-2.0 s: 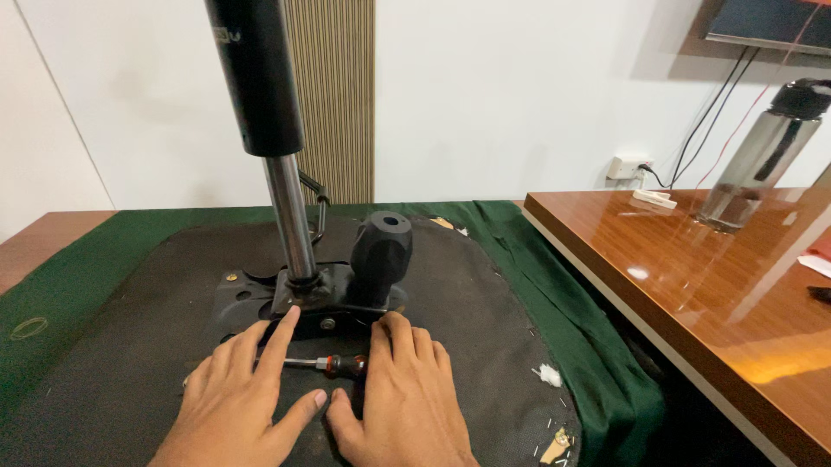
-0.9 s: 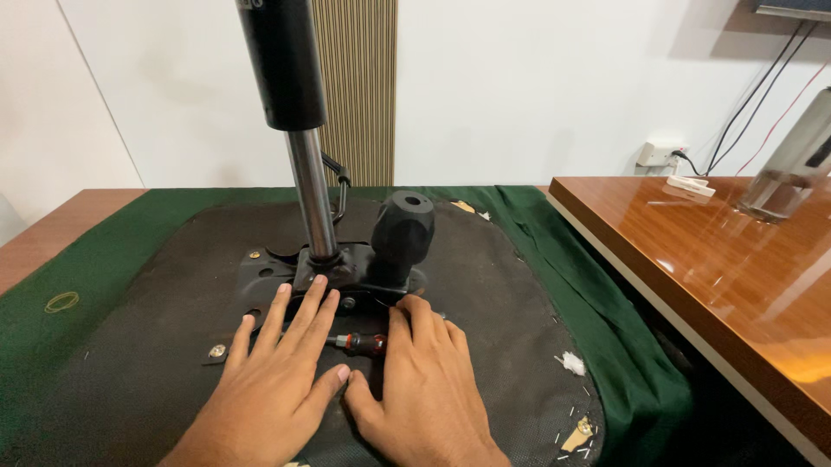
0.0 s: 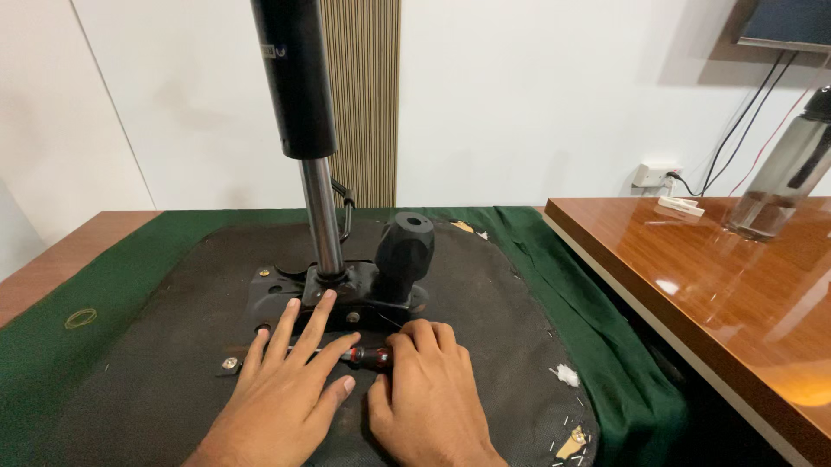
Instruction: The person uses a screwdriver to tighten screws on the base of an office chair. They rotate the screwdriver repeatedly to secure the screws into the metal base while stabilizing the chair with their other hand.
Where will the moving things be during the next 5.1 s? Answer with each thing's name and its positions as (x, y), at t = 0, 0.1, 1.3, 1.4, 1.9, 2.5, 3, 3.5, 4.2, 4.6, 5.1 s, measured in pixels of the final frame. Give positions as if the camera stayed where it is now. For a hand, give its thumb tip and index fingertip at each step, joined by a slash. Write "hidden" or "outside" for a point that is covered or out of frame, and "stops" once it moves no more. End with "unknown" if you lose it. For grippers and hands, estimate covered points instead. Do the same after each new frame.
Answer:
red and black screwdriver: (367, 357) (367, 356) (431, 284) (446, 274) (484, 258) (476, 257) (469, 258) stops
left hand: (341, 383)/(343, 347) (346, 380)/(346, 340) (398, 302)/(395, 291) (419, 292)/(424, 279) (463, 336)/(461, 316) (458, 334)/(457, 318) (457, 331)/(448, 286) (455, 337)/(451, 296) (454, 332)/(456, 308) (452, 332)/(460, 304) (443, 337)/(455, 309)
right hand: (382, 380)/(394, 343) (382, 378)/(391, 337) (513, 227)/(483, 223) (539, 206)/(511, 207) (531, 130)/(518, 177) (501, 145)/(492, 190) (488, 156)/(478, 197) (485, 159)/(469, 200) (485, 162)/(455, 198) (475, 159)/(475, 208) (479, 158)/(475, 202)

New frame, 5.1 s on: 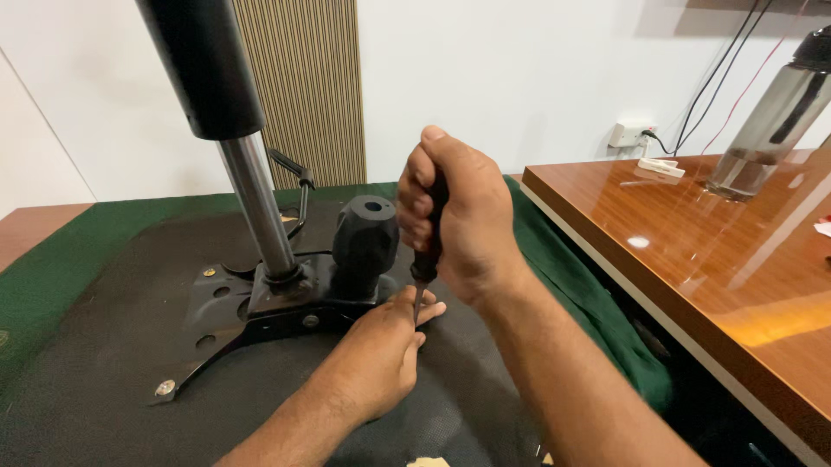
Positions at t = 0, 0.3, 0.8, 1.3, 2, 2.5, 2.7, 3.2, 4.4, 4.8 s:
right hand: (437, 130)/(435, 186) (439, 141)/(430, 175) (432, 134)/(427, 169) (471, 140)/(448, 176) (449, 139)/(439, 180) (476, 134)/(432, 158) (468, 126)/(434, 164) (455, 125)/(438, 162) (471, 124)/(446, 165) (475, 132)/(435, 155)

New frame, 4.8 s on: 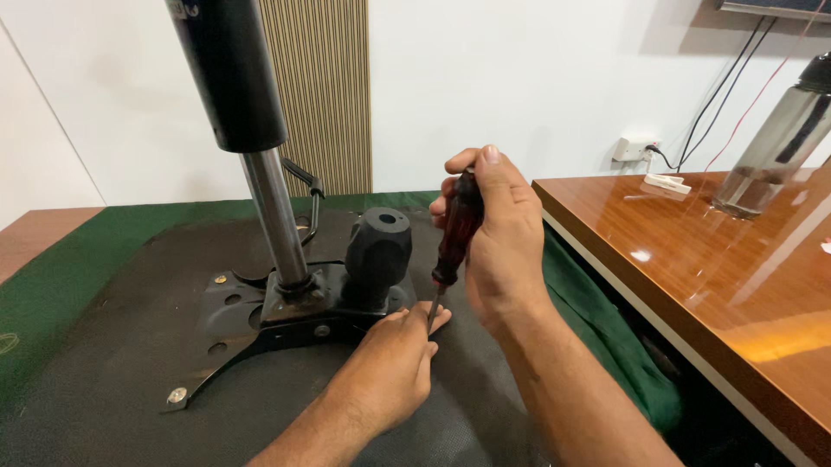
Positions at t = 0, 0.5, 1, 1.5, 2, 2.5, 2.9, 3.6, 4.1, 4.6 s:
left hand: (432, 344)/(437, 316) (431, 348)/(437, 321) (434, 343)/(437, 314) (434, 346)/(435, 318) (433, 346)/(435, 316) (442, 350)/(434, 313) (437, 343)/(424, 287) stops
right hand: (493, 149)/(453, 170) (505, 154)/(462, 181) (480, 152)/(456, 178) (472, 150)/(454, 166) (488, 152)/(477, 187) (511, 160)/(473, 176) (506, 150)/(484, 186) (505, 157)/(470, 173) (492, 159)/(477, 176) (507, 159)/(466, 157)

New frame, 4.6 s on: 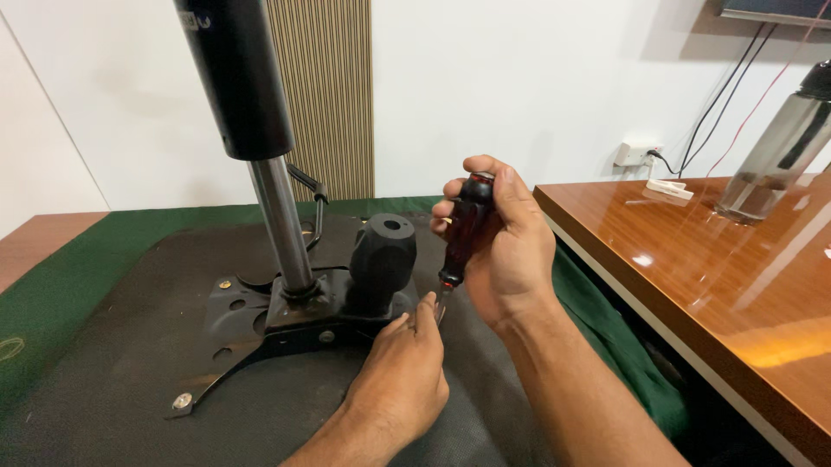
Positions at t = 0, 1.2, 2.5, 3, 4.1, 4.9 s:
left hand: (425, 355)/(428, 294) (428, 357)/(429, 299) (422, 359)/(425, 305) (442, 345)/(423, 302) (435, 345)/(427, 307) (429, 352)/(425, 307)
right hand: (510, 164)/(468, 162) (502, 159)/(473, 165) (494, 153)/(464, 176) (507, 161)/(469, 169) (484, 164)/(462, 172) (490, 166)/(460, 174)

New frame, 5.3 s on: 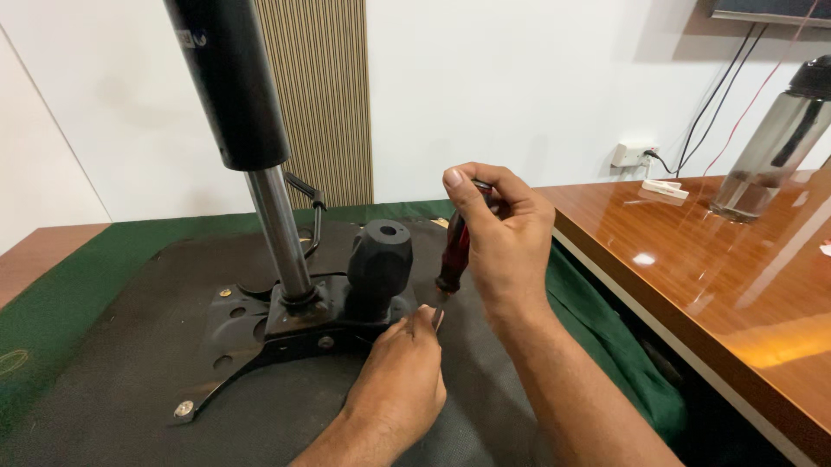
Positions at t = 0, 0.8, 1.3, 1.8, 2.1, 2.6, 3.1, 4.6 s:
red and black screwdriver: (453, 262) (457, 263) (461, 264) (462, 263) (468, 264) (459, 266) (471, 270) (468, 266)
right hand: (450, 176)/(447, 179) (468, 173)/(454, 175) (484, 162)/(458, 186) (492, 172)/(457, 177) (494, 168)/(462, 176) (498, 162)/(452, 176) (511, 154)/(505, 202) (510, 170)/(484, 193)

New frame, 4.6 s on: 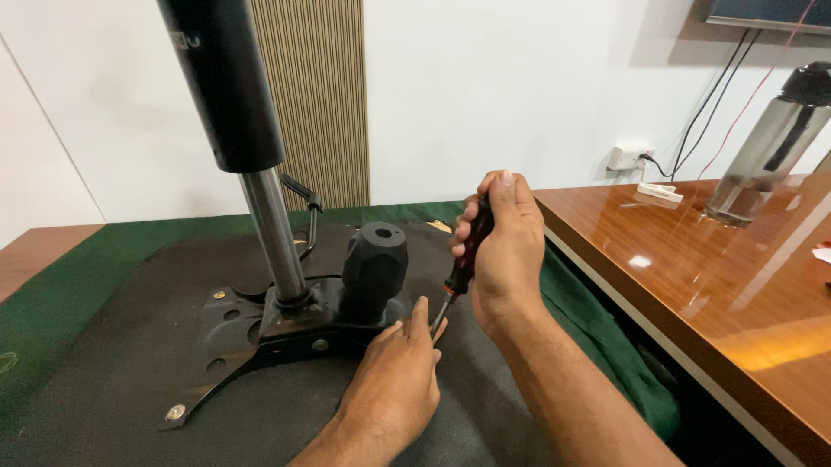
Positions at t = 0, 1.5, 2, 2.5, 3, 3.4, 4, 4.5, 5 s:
red and black screwdriver: (465, 267) (440, 269) (453, 271) (465, 275) (449, 276) (451, 271) (428, 272) (426, 277) (424, 278)
left hand: (431, 357)/(419, 307) (426, 360)/(422, 304) (424, 364)/(423, 307) (418, 368)/(422, 309) (423, 361)/(426, 306) (420, 363)/(422, 308) (418, 355)/(417, 304) (416, 356)/(410, 302) (419, 362)/(412, 326)
right hand: (508, 171)/(481, 194) (463, 167)/(453, 198) (493, 169)/(474, 198) (506, 189)/(497, 209) (480, 179)/(465, 207) (444, 221)/(461, 180) (423, 229)/(413, 187) (405, 219)/(405, 201) (420, 214)/(406, 191)

